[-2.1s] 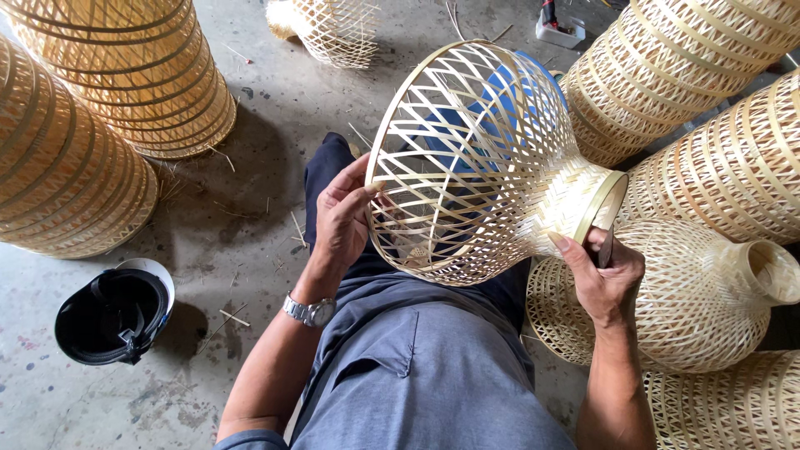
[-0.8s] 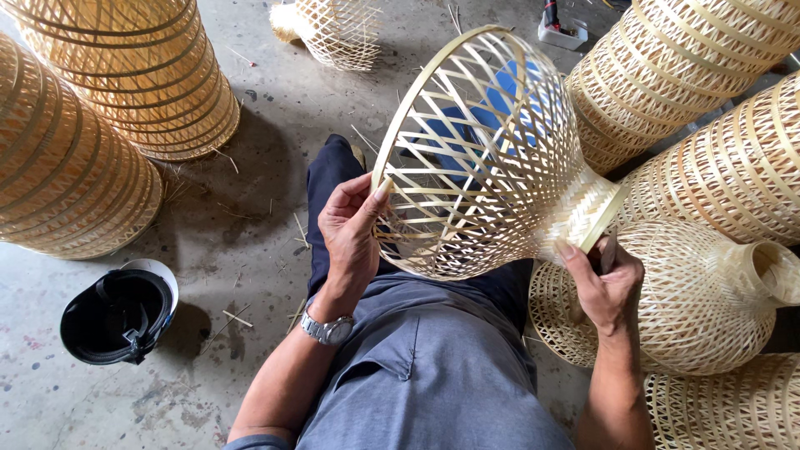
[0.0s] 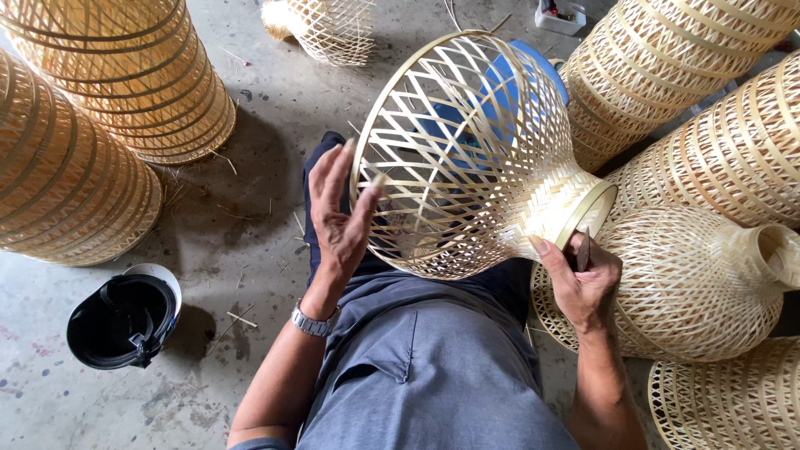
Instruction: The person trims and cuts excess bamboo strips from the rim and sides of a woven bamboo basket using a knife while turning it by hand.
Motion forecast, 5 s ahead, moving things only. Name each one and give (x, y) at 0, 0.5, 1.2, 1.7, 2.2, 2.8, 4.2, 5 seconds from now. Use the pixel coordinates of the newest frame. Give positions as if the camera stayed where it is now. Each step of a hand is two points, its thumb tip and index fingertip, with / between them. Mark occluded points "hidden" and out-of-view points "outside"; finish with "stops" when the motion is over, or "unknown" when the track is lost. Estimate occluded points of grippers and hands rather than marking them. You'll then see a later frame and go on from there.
knife with wooden handle: (582, 254) (577, 251) (574, 250) (576, 251) (583, 254) (575, 275) (581, 288) (570, 281)
left hand: (378, 185)/(351, 149) (352, 168)/(340, 141) (350, 169)/(361, 160) (352, 170)/(362, 160) (349, 173)/(363, 163) (353, 159)/(362, 142) (397, 125)/(435, 113) (349, 162)/(395, 132)
right hand: (544, 241)/(546, 248) (538, 238)/(549, 254) (535, 240)/(537, 245) (536, 240)/(541, 248) (543, 243)/(544, 239) (543, 265)/(554, 289) (550, 281)/(562, 306) (534, 279)/(558, 306)

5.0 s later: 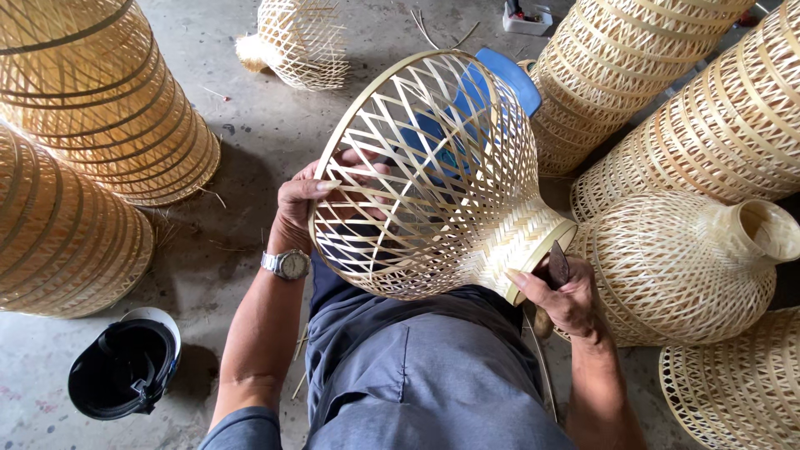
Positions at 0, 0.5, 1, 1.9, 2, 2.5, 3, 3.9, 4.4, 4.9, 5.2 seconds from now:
left hand: (322, 187)/(366, 152) (319, 182)/(364, 144) (331, 158)/(343, 148) (374, 183)/(356, 157) (381, 188)/(360, 158) (384, 194)/(354, 168) (385, 196)/(357, 175) (321, 167)/(328, 152) (340, 168)/(327, 140) (326, 161)/(336, 152) (326, 162)/(336, 152)
right hand: (520, 279)/(547, 304) (516, 281)/(530, 303) (511, 280)/(524, 302) (506, 277)/(511, 289) (505, 278)/(514, 296) (504, 280)/(516, 300) (503, 282)/(507, 292) (514, 275)/(520, 293) (511, 272)/(512, 284) stops

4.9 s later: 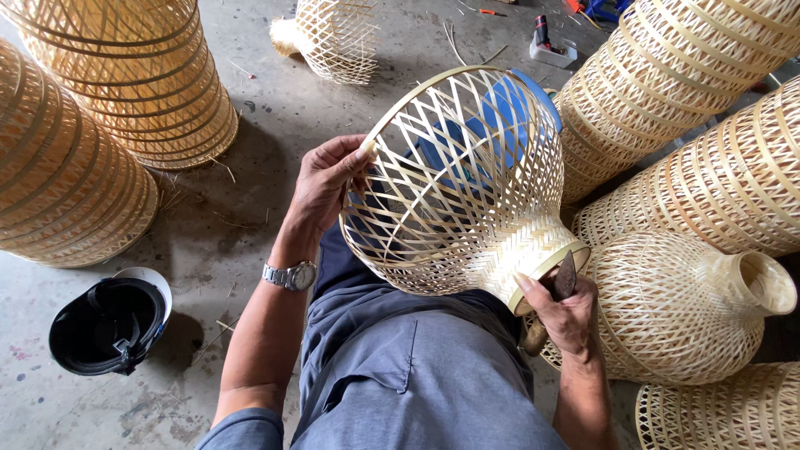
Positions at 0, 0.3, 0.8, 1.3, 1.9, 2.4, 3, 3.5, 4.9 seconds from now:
woven bamboo basket with narrow neck: (459, 186) (458, 186) (458, 186) (460, 185) (460, 186) (461, 184) (481, 186) (485, 189) (492, 189)
knife with wooden handle: (560, 288) (560, 288) (561, 288) (564, 287) (564, 288) (569, 285) (505, 249) (465, 230) (474, 228)
left hand: (363, 150)/(372, 143) (363, 151)/(372, 143) (362, 152)/(372, 143) (369, 169)/(377, 142) (373, 171)/(379, 144) (353, 177)/(370, 159) (406, 197)/(416, 175) (414, 212)/(424, 188) (417, 214)/(428, 194)
right hand: (526, 282)/(527, 298) (525, 282)/(528, 300) (526, 283)/(538, 308) (531, 282)/(537, 301) (531, 284)/(548, 311) (546, 279)/(554, 300) (475, 241)/(474, 225) (458, 228)/(446, 205) (470, 231)/(462, 223)

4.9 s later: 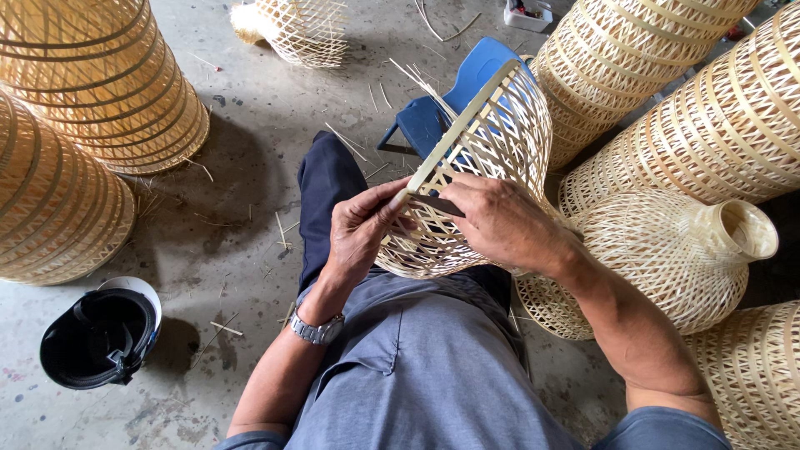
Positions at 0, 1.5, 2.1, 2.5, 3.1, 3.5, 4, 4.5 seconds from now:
woven bamboo basket with narrow neck: (475, 170) (483, 166) (461, 173) (457, 175) (456, 176) (457, 175) (458, 173) (455, 160)
knife with wooden handle: (460, 211) (443, 197) (611, 191) (588, 247) (574, 267) (572, 267) (574, 266) (561, 289)
left hand: (401, 202)/(410, 181) (402, 200)/(410, 177) (349, 159)/(358, 136) (323, 161)/(329, 133) (347, 150)/(350, 152) (356, 156)/(357, 152) (358, 148)/(362, 148) (346, 143)/(349, 148)
right hand: (457, 215)/(448, 208) (427, 189)/(413, 177) (562, 193)/(574, 181) (560, 238)/(568, 213) (546, 227)/(544, 241) (551, 226)/(550, 256) (555, 229)/(560, 256) (568, 246)/(558, 253)

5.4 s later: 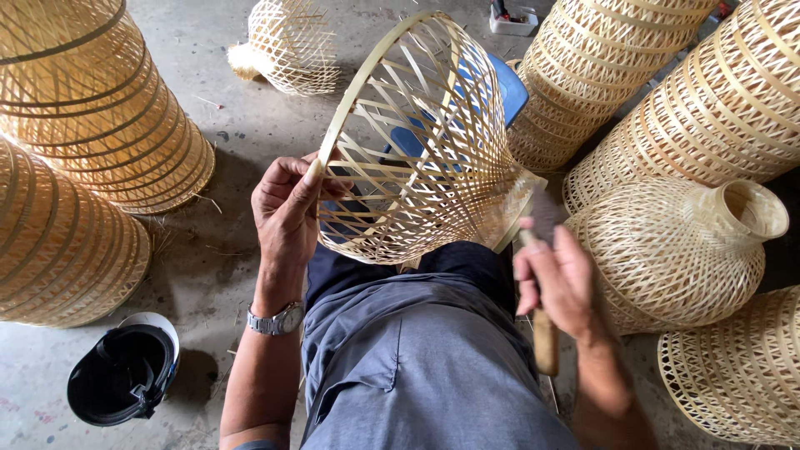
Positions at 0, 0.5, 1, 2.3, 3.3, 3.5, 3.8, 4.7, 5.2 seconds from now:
woven bamboo basket with narrow neck: (422, 148) (423, 154) (414, 137) (423, 147) (425, 169) (424, 171) (425, 174) (420, 176) (419, 175)
knife with wooden handle: (544, 269) (484, 248) (481, 247) (535, 248) (541, 240) (543, 241) (550, 243) (536, 248) (534, 249)
left hand: (313, 171)/(316, 174) (306, 177)/(310, 179) (284, 181)/(288, 180) (286, 184)/(290, 183) (293, 178)/(303, 152) (296, 188)/(336, 166) (312, 192)/(356, 173) (311, 201)/(345, 172) (309, 205)/(343, 175)
right hand: (539, 240)/(521, 220) (474, 243)/(463, 233) (473, 248)/(462, 238) (493, 238)/(505, 232) (505, 233)/(502, 225) (509, 234)/(506, 225) (519, 235)/(517, 227) (502, 241)/(507, 233) (499, 243)/(500, 233)

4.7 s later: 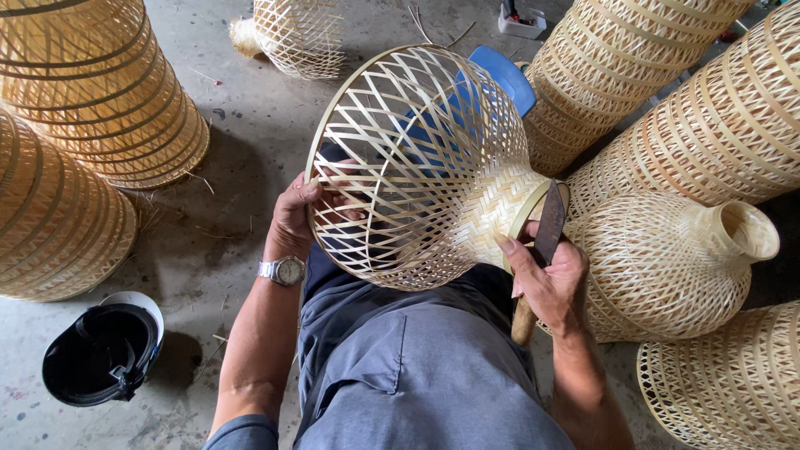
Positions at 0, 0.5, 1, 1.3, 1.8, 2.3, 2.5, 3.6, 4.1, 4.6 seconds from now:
knife with wooden handle: (541, 252) (539, 253) (538, 253) (537, 253) (536, 253) (536, 254) (536, 254) (471, 229) (460, 220) (457, 222)
left hand: (316, 190)/(351, 162) (313, 193)/(348, 164) (311, 191)/(346, 164) (309, 193)/(345, 164) (310, 191)/(343, 168) (309, 190)/(344, 169) (308, 194)/(343, 170) (314, 198)/(350, 172) (314, 196)/(351, 174) (313, 198)/(346, 179)
right hand: (507, 244)/(512, 236) (504, 245)/(506, 235) (502, 244)/(504, 233) (501, 245)/(504, 236) (501, 245)/(505, 236) (499, 245)/(502, 234) (499, 246)/(503, 236) (435, 232)/(444, 215) (425, 220)/(436, 199) (421, 223)/(432, 205)

